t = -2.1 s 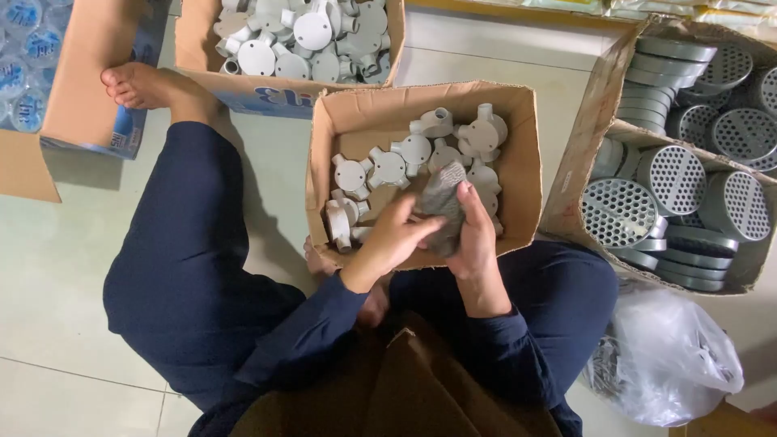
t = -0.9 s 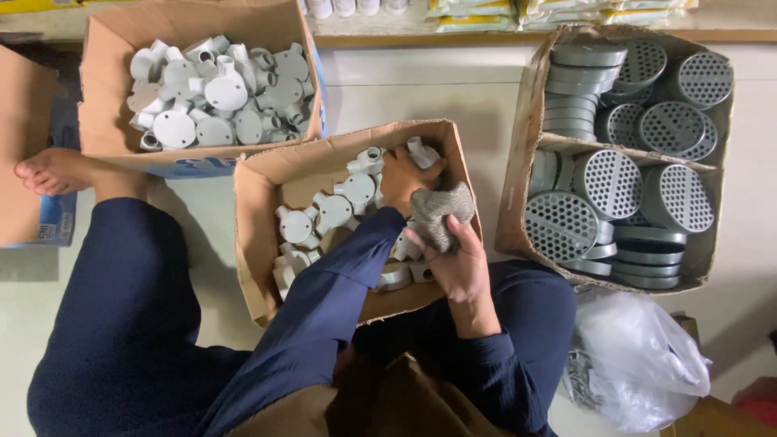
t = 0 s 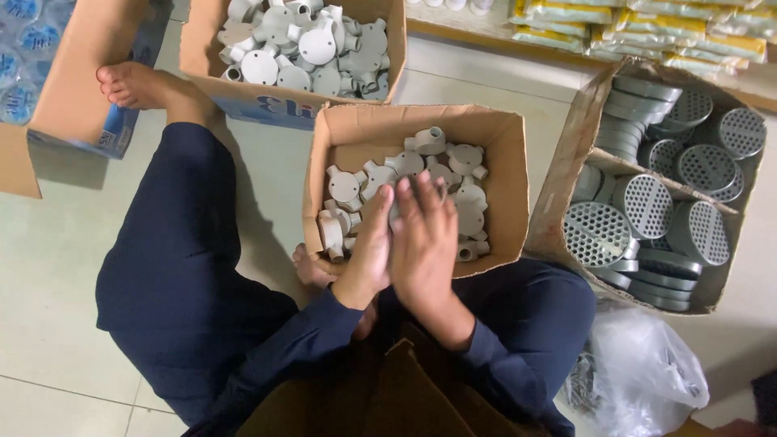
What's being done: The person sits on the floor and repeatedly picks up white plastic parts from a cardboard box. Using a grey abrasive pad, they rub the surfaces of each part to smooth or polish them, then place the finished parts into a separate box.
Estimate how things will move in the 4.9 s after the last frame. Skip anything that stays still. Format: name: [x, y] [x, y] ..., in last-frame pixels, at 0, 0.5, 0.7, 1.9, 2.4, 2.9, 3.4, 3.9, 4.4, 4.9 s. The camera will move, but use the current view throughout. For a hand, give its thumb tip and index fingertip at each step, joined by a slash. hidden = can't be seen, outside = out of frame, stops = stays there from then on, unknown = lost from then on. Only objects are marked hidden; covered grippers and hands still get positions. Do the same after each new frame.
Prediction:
grey abrasive pad: [415, 197] [399, 207] [420, 222] [442, 237] [437, 178] [440, 190] [415, 247] [456, 196] [411, 254] [387, 268]
white plastic junction box: [401, 206] [397, 198] [389, 202] [406, 220] [401, 221] [400, 226] [396, 200] [404, 226] [401, 218] [394, 216]
left hand: [392, 173]/[415, 177] [370, 174]/[398, 173] [349, 164]/[388, 165] [361, 176]/[402, 177] [396, 193]/[407, 171] [369, 172]/[405, 163] [355, 165]/[398, 161] [375, 206]/[398, 198] [355, 188]/[390, 181] [353, 182]/[370, 177]
right hand: [396, 215]/[401, 184] [374, 238]/[382, 206] [422, 230]/[415, 213] [452, 229]/[453, 206] [420, 207]/[421, 173] [419, 219]/[415, 184] [401, 266]/[377, 255] [430, 213]/[425, 179] [425, 247]/[437, 207] [394, 245]/[400, 214]

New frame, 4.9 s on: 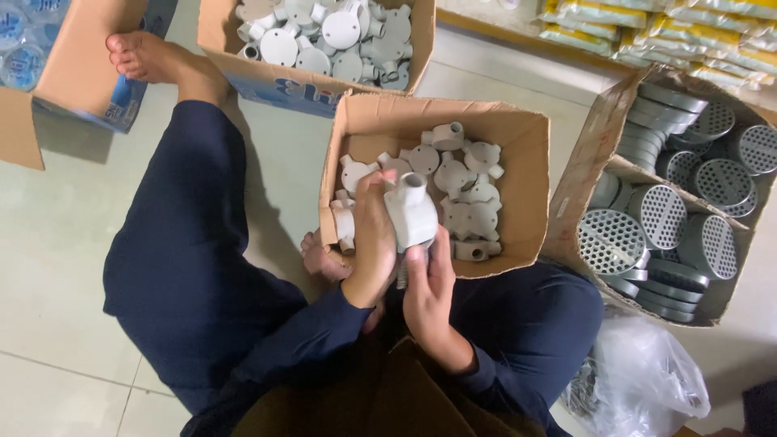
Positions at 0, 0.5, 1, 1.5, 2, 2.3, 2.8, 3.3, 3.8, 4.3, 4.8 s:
grey abrasive pad: [406, 269] [429, 241] [469, 236] [450, 233] [456, 218] [479, 213] [429, 221] [497, 230] [511, 225] [499, 222] [456, 220]
white plastic junction box: [412, 215] [424, 200] [404, 186] [423, 196] [423, 200] [435, 206] [427, 196] [395, 117] [397, 44] stops
white plastic junction box: [395, 168] [395, 168] [395, 168] [395, 168] [395, 168] [395, 168] [395, 168] [395, 168] [395, 168] [399, 177] [468, 203]
left hand: [375, 179]/[392, 174] [427, 187]/[411, 170] [391, 173]/[406, 161] [427, 197]/[414, 171] [438, 200]/[434, 183] [439, 209]/[444, 186] [425, 201]/[423, 185] [399, 105]/[383, 103] [430, 159]/[417, 146] [406, 189]/[399, 156] [446, 185]/[459, 196]
right hand: [415, 246]/[422, 214] [437, 224]/[466, 192] [481, 208]/[454, 219] [437, 228]/[441, 208] [449, 226]/[447, 198] [480, 219]/[485, 187] [431, 241]/[425, 214] [517, 222]/[507, 198] [533, 219]/[503, 208] [515, 239]/[490, 222] [443, 230]/[453, 203]

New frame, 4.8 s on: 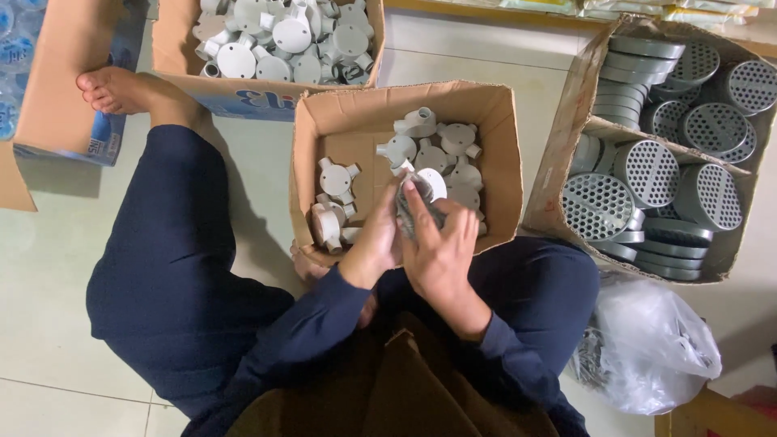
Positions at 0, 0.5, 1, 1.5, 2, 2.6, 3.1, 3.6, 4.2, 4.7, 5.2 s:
grey abrasive pad: [415, 206] [401, 220] [393, 212] [396, 210] [427, 214] [465, 192] [408, 199] [417, 199] [448, 210] [411, 215] [432, 215]
white plastic junction box: [424, 187] [404, 196] [380, 212] [385, 197] [371, 202] [377, 197] [378, 208] [377, 210] [368, 208] [373, 219] [392, 202]
left hand: [408, 173]/[425, 182] [391, 179]/[407, 167] [377, 173]/[418, 171] [359, 163]/[410, 170] [360, 182]/[377, 174] [364, 175]/[387, 159] [375, 189]/[395, 170] [354, 191]/[379, 169] [337, 173]/[363, 177] [353, 183]/[357, 189] [366, 177]/[365, 162]
right hand: [404, 218]/[409, 190] [391, 229]/[402, 195] [385, 232]/[385, 188] [379, 239]/[383, 211] [422, 188]/[408, 199] [446, 187]/[463, 165] [390, 210]/[403, 166] [414, 201]/[418, 167] [443, 206]/[443, 219] [396, 233]/[384, 221] [408, 207]/[419, 171]

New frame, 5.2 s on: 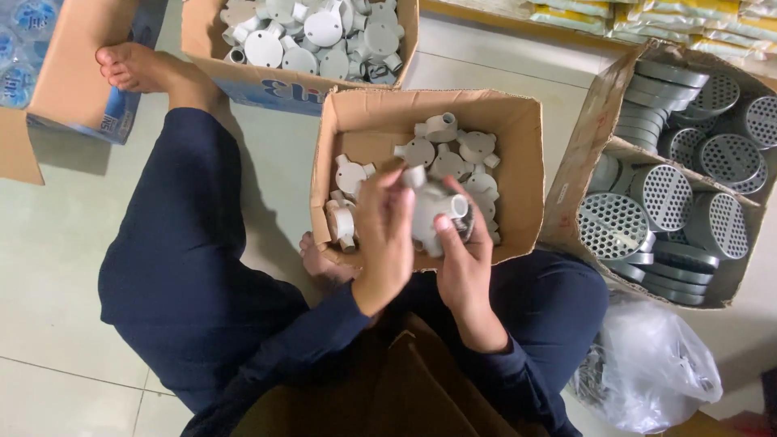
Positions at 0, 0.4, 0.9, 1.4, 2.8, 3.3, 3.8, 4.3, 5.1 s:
grey abrasive pad: [463, 225] [455, 193] [443, 223] [423, 237] [444, 226] [475, 223] [455, 198] [493, 190] [483, 194]
white plastic junction box: [431, 210] [425, 215] [417, 200] [398, 185] [433, 198] [351, 47] [322, 44] stops
white plastic junction box: [351, 176] [351, 176] [351, 176] [351, 176] [351, 176] [351, 176] [351, 176] [347, 171] [415, 183]
left hand: [407, 182]/[403, 166] [415, 198]/[421, 171] [398, 172]/[430, 179] [373, 157]/[409, 169] [434, 218]/[429, 192] [355, 65]/[291, 24] [455, 224]/[445, 203] [377, 176]/[370, 165] [411, 179]/[417, 152]
right hand: [439, 215]/[452, 179] [453, 200]/[464, 161] [440, 221]/[455, 184] [419, 246]/[401, 231] [442, 228]/[455, 202] [494, 212]/[472, 194] [476, 185]/[450, 181] [521, 181]/[494, 179] [511, 186]/[486, 179]

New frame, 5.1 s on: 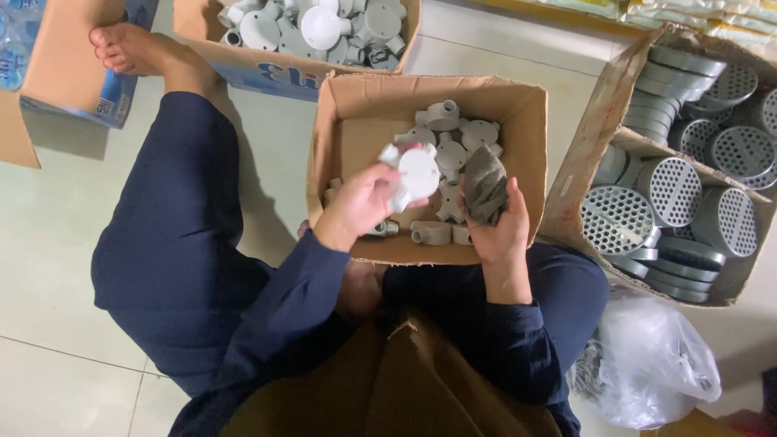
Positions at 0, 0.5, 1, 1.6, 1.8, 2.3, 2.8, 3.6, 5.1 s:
grey abrasive pad: [484, 186] [405, 200] [402, 212] [403, 217] [441, 191] [433, 187] [449, 214] [419, 183] [477, 218]
white plastic junction box: [414, 174] [415, 193] [414, 197] [414, 206] [409, 221] [403, 217] [394, 194] [404, 205] [415, 193]
left hand: [410, 169]/[417, 142] [394, 168]/[411, 169] [387, 174]/[406, 169] [387, 180]/[420, 177] [396, 197]/[422, 193] [405, 189]/[412, 181] [359, 159]/[392, 155] [408, 183]/[409, 172] [388, 172]/[411, 158]
right hand: [513, 178]/[488, 171] [396, 223]/[394, 202] [397, 235]/[390, 216] [405, 223]/[413, 199] [428, 208]/[428, 182] [422, 221]/[423, 196] [469, 217]/[459, 221] [426, 202]/[417, 173] [497, 196]/[480, 180]

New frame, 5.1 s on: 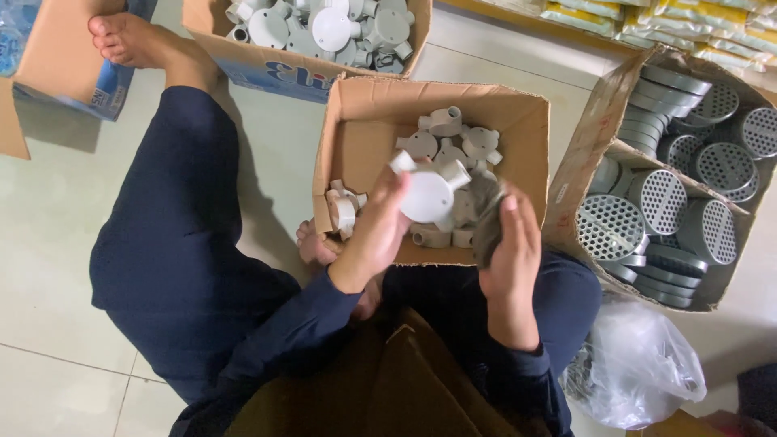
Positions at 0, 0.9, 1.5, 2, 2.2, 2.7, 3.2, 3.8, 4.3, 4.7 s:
grey abrasive pad: [487, 221] [446, 216] [432, 216] [435, 221] [455, 206] [468, 211] [486, 217] [504, 206] [492, 208] [483, 197]
white plastic junction box: [426, 194] [424, 201] [429, 197] [429, 196] [431, 205] [432, 199] [348, 46] [361, 35] stops
white plastic junction box: [368, 226] [368, 226] [368, 226] [368, 226] [368, 226] [368, 226] [368, 226] [381, 228] [398, 199] [443, 194]
left hand: [402, 173]/[422, 160] [442, 204]/[433, 178] [433, 197]/[426, 192] [418, 206]/[429, 191] [423, 208]/[426, 203] [444, 217]/[425, 179] [326, 42]/[327, 33] [388, 228]/[381, 218] [411, 203]/[390, 199] [425, 171]/[431, 169]
right hand: [508, 200]/[490, 184] [446, 226]/[448, 207] [426, 234]/[428, 213] [435, 237]/[424, 219] [455, 224]/[448, 200] [468, 206]/[466, 194] [492, 220]/[484, 196] [538, 202]/[497, 189] [512, 215]/[482, 195] [465, 206]/[477, 192]

